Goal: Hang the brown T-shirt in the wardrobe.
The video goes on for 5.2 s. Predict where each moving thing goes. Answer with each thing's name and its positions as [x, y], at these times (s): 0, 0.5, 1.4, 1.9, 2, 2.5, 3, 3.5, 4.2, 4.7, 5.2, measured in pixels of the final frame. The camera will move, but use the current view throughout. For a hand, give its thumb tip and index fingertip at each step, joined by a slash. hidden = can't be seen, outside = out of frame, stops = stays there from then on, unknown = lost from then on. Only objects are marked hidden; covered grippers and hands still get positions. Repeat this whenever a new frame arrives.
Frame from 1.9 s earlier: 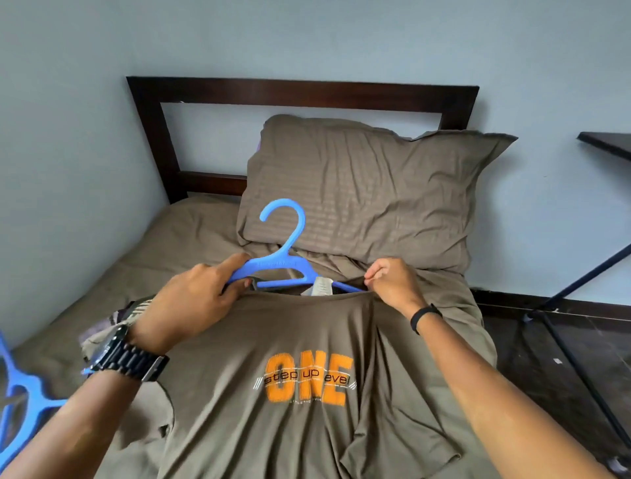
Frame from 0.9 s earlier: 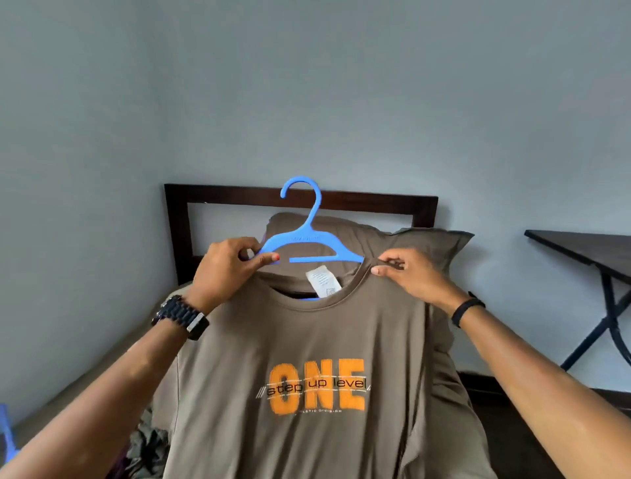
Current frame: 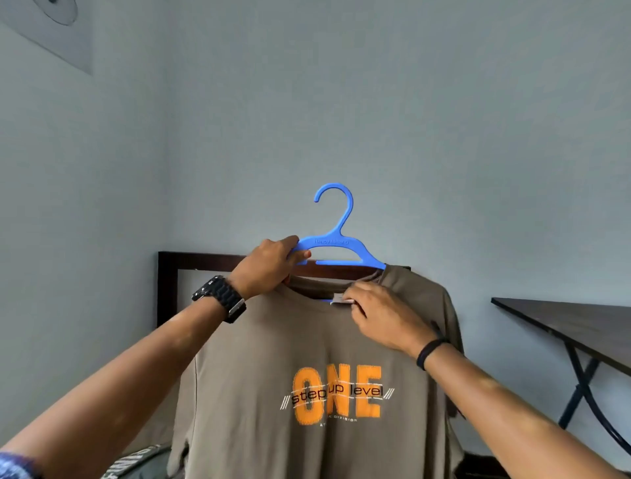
brown T-shirt with orange print: [320, 385] [311, 389] [332, 362] [346, 361] [346, 362] [468, 305] outside outside hidden hidden hidden
blue plastic hanger: [335, 240] [348, 253] [340, 211] [349, 204] [354, 199] [476, 105] outside outside hidden hidden hidden
left hand: [306, 251]/[293, 261] [316, 257]/[301, 258] [298, 238]/[292, 233] [300, 231]/[294, 231] [301, 226]/[298, 222] [398, 143]/[402, 144] outside outside unknown
right hand: [352, 300]/[341, 297] [345, 319]/[343, 310] [378, 232]/[381, 234] [392, 219]/[393, 225] [406, 221]/[410, 226] outside outside unknown

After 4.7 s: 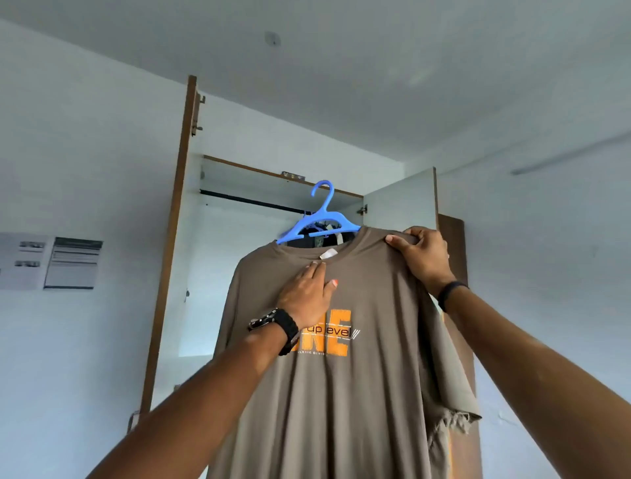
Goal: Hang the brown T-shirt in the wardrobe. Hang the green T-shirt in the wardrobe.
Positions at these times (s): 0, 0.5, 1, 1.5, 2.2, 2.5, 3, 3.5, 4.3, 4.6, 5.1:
brown T-shirt with orange print: [330, 360] [320, 310] [316, 292] [299, 274] [292, 258] [295, 262] [294, 266] [301, 280] [322, 311] hidden hidden
blue plastic hanger: [321, 214] [320, 233] [314, 240] [304, 231] [297, 224] [296, 228] [298, 225] [298, 225] hidden hidden hidden
left hand: [332, 279]/[321, 260] [325, 267]/[320, 256] [320, 270]/[317, 261] [317, 270]/[309, 253] [292, 256]/[295, 249] [293, 263]/[295, 259] [301, 262]/[302, 255] [305, 284]/[309, 280] [279, 375]/[277, 366] outside unknown
right hand: [388, 232]/[396, 244] [351, 247]/[356, 253] [333, 249]/[337, 252] [318, 239]/[320, 244] [306, 231]/[308, 230] [303, 236]/[304, 238] [303, 246]/[305, 244] [309, 281]/[309, 277] [282, 374]/[277, 369] outside unknown

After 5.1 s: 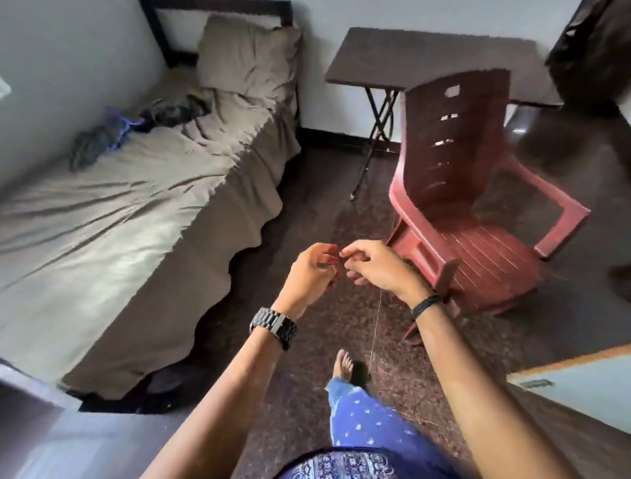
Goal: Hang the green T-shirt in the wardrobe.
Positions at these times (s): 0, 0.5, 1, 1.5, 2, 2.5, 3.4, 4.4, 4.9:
green T-shirt with white lettering: [177, 112] [177, 112] [177, 112] [177, 112] [177, 112] [177, 112] [170, 108] [186, 107] [191, 103]
left hand: [331, 270]/[338, 253] [241, 164]/[241, 154] [199, 108]/[199, 99] [193, 76]/[191, 70] [192, 86]/[189, 82] [190, 111]/[192, 106] [171, 100]/[170, 102] [187, 94]/[184, 95] [193, 87]/[191, 84]
right hand: [352, 264]/[340, 257] [253, 158]/[244, 157] [211, 99]/[206, 99] [207, 68]/[201, 68] [199, 78]/[195, 75] [201, 114]/[196, 108] [180, 112]/[177, 106] [196, 96]/[197, 92] [202, 82]/[199, 80]

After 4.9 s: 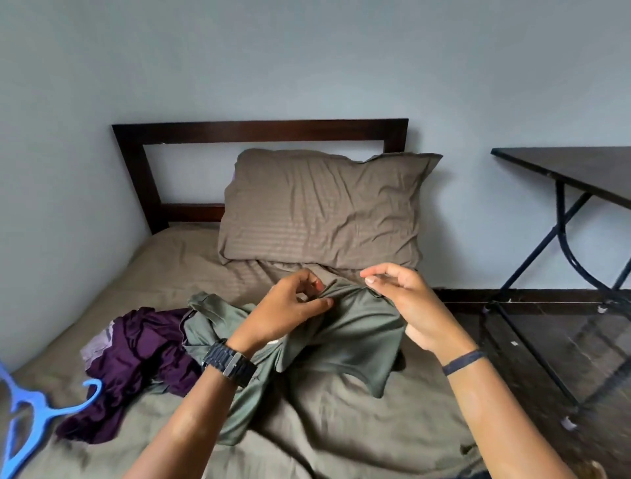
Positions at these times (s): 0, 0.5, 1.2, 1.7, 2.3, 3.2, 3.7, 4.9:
green T-shirt with white lettering: [306, 341] [340, 320] [414, 335] [396, 351] [361, 357] [394, 342] [384, 339] [371, 336]
left hand: [336, 302]/[323, 292] [370, 218]/[365, 228] [378, 299]/[360, 308] [347, 356]/[336, 349] [361, 289]/[371, 284] [344, 310]/[346, 304] [350, 306]/[341, 293] [342, 277]/[329, 300]
right hand: [365, 281]/[359, 278] [376, 287]/[377, 255] [473, 178]/[447, 182] [466, 232]/[453, 226] [372, 313]/[364, 306] [395, 252]/[396, 251] [420, 266]/[433, 276] [383, 246]/[381, 257]

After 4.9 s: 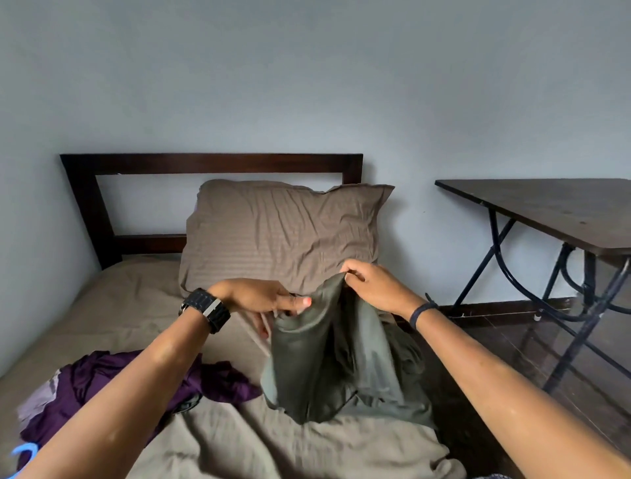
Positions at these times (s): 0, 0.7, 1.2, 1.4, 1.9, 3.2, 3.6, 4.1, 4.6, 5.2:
green T-shirt with white lettering: [340, 360] [348, 316] [364, 243] [361, 195] [316, 88] hidden [235, 402] [253, 440] [249, 456] [249, 456]
left hand: [310, 305]/[299, 328] [366, 193]/[354, 197] [367, 47]/[357, 55] outside outside unknown
right hand: [347, 273]/[345, 284] [356, 200]/[374, 180] [390, 176]/[399, 157] [414, 146]/[412, 138] outside outside [324, 285]/[309, 290] [305, 338]/[299, 331] [242, 385]/[232, 379] outside

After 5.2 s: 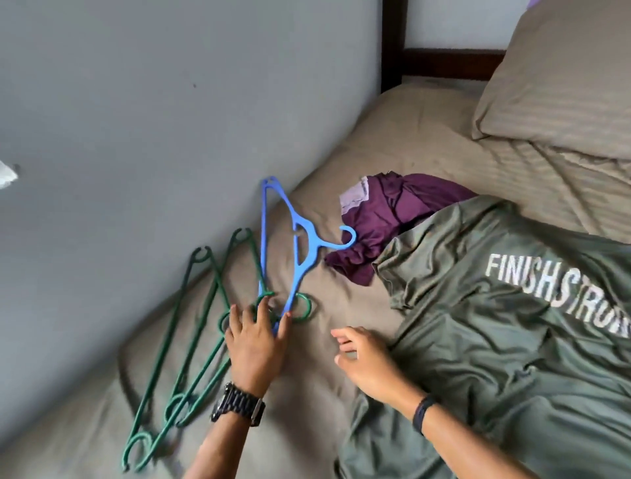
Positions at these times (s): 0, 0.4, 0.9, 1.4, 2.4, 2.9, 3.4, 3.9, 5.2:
green T-shirt with white lettering: [518, 346] [518, 346] [518, 346] [518, 346] [518, 346] [509, 337] [514, 334] [522, 331] [521, 315]
blue plastic hanger: [310, 242] [310, 242] [332, 223] [322, 223] stops
green plastic hanger: [197, 351] [227, 336] [304, 298] [392, 264] outside outside outside outside outside
green plastic hanger: [242, 301] [255, 298] [294, 284] [302, 268] stops
left hand: [288, 314]/[266, 301] [287, 297]/[268, 296] [304, 289]/[310, 268] [373, 232]/[372, 228] [583, 255]/[602, 255] [518, 211]/[501, 200] [495, 205]/[514, 206] [527, 206]/[548, 198] [558, 177]/[564, 180]
right hand: [335, 356]/[330, 331] [335, 349]/[331, 328] [353, 326]/[352, 310] [385, 309]/[371, 301] outside outside outside outside [623, 218]/[602, 209]

